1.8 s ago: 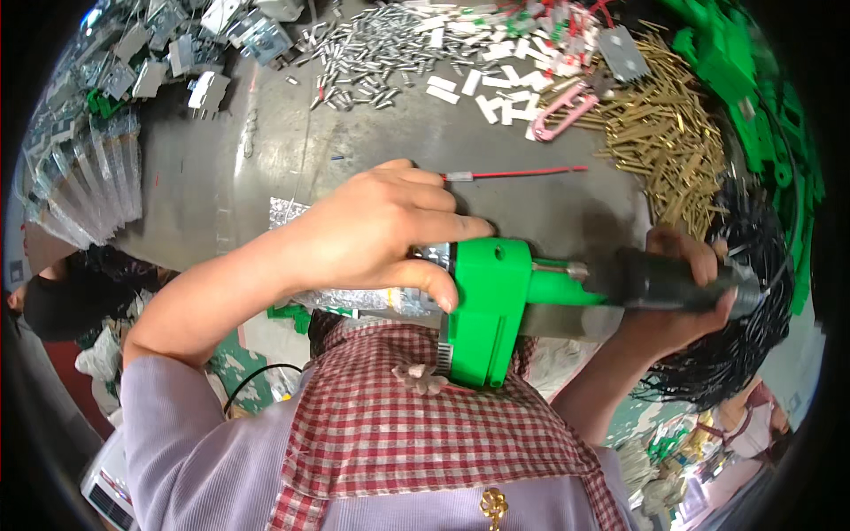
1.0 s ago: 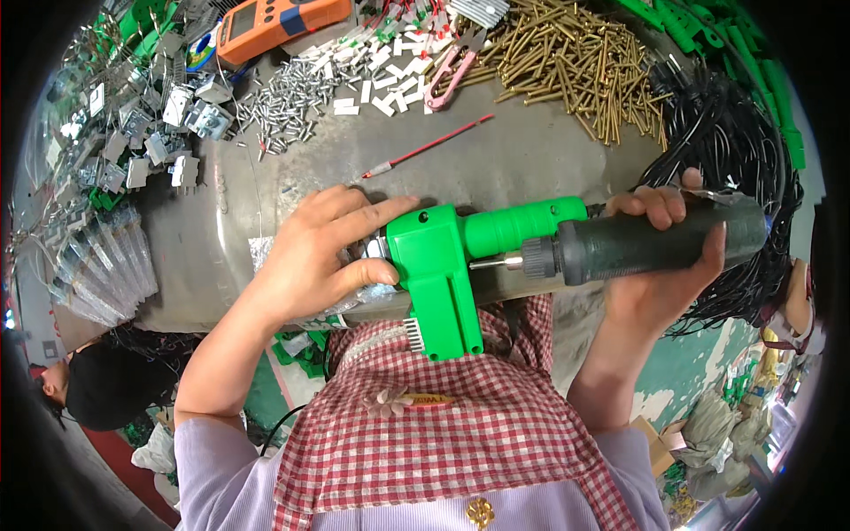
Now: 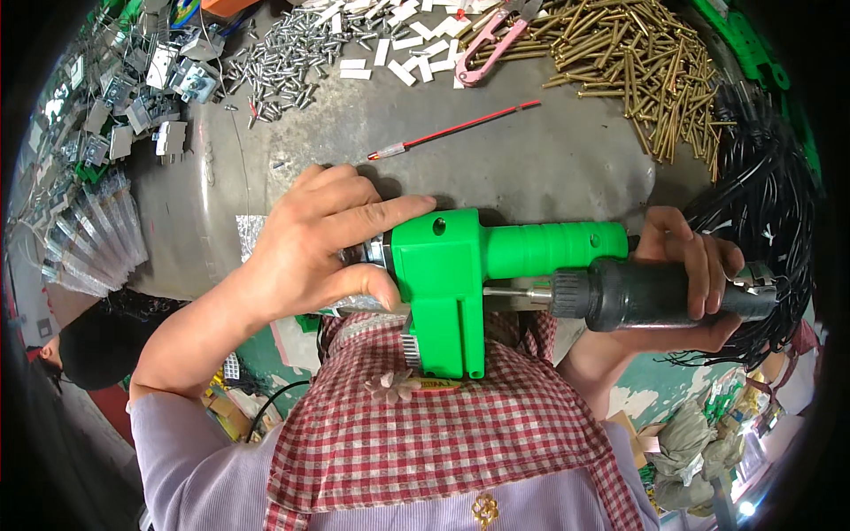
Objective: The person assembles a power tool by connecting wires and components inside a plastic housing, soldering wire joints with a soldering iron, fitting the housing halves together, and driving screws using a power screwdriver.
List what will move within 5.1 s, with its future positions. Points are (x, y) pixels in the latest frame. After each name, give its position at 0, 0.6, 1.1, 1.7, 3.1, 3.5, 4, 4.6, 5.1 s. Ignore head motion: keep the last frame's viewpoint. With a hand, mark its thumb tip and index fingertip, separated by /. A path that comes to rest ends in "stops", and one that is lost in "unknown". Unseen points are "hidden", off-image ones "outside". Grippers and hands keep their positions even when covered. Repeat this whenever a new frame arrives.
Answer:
green power tool with wrapped blade and black cord: (444, 259) (437, 251) (429, 250) (424, 247) (203, 431) (196, 396) (222, 468) (229, 473) (290, 327)
black electric screwdriver: (653, 293) (653, 284) (649, 286) (742, 276) hidden hidden hidden hidden hidden
left hand: (399, 316)/(418, 202) (396, 310)/(412, 201) (391, 310)/(409, 202) (390, 319)/(398, 200) (166, 415)/(69, 353) (292, 487)/(277, 488) (402, 456)/(419, 486) (471, 414)/(469, 372) (221, 331)/(248, 310)
right hand: (738, 326)/(744, 263) (741, 317)/(749, 233) (738, 320)/(741, 242) (769, 302)/(743, 223) unknown

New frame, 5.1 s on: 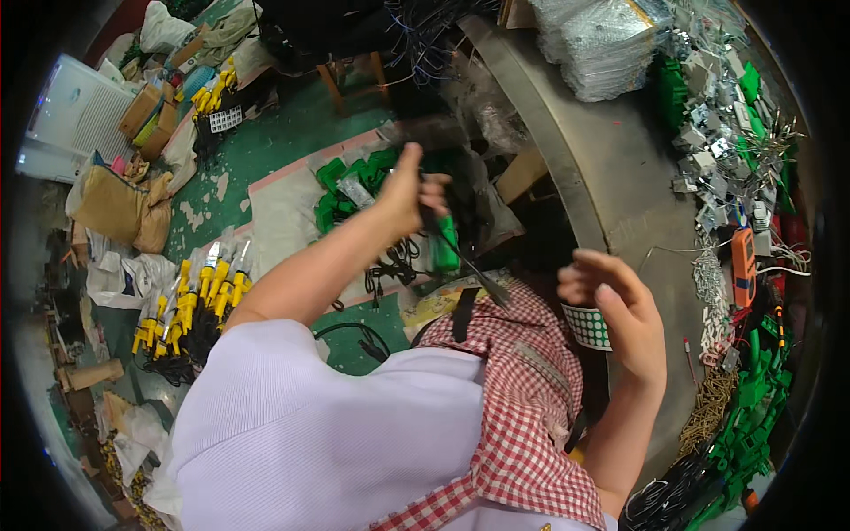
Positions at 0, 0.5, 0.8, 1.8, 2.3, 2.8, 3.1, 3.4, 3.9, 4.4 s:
green power tool with wrapped blade and black cord: (442, 242) (382, 212) (417, 192) hidden hidden hidden hidden hidden hidden hidden
left hand: (419, 145)/(450, 184) (375, 201)/(361, 205) (429, 239)/(426, 221) (649, 374)/(649, 369) (552, 377)/(563, 351) (553, 376)/(559, 354) (685, 155)/(682, 145) outside (725, 79)/(713, 12) (721, 109)/(727, 56)
right hand: (593, 288)/(578, 255) (587, 330)/(580, 297) (566, 367)/(562, 333) (483, 422)/(484, 431) (529, 447)/(528, 446) (663, 386)/(677, 373) (694, 348)/(700, 328) (757, 255)/(766, 239) outside unknown

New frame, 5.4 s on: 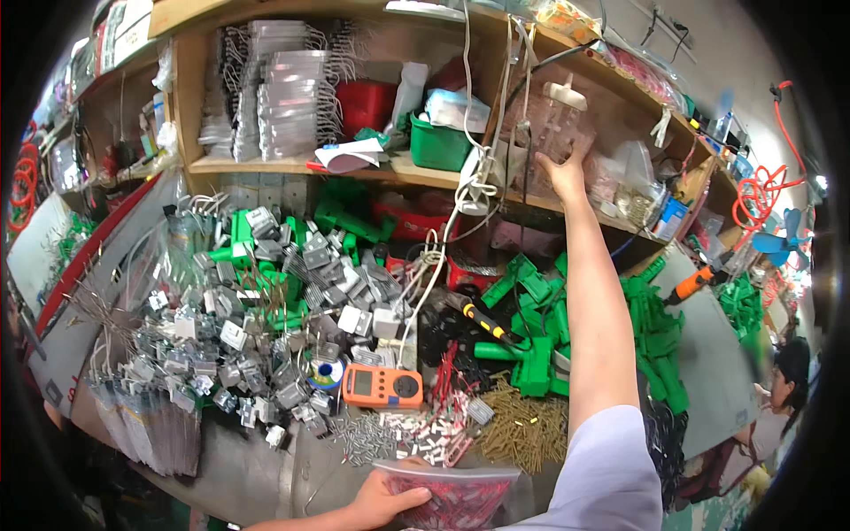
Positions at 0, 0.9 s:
clear zip bag of red wires: (449, 496) (561, 499)
clear plastic jar with white lid: (556, 129) outside
left hand: (431, 498)/(434, 484) outside
right hand: (543, 156)/(568, 140) outside

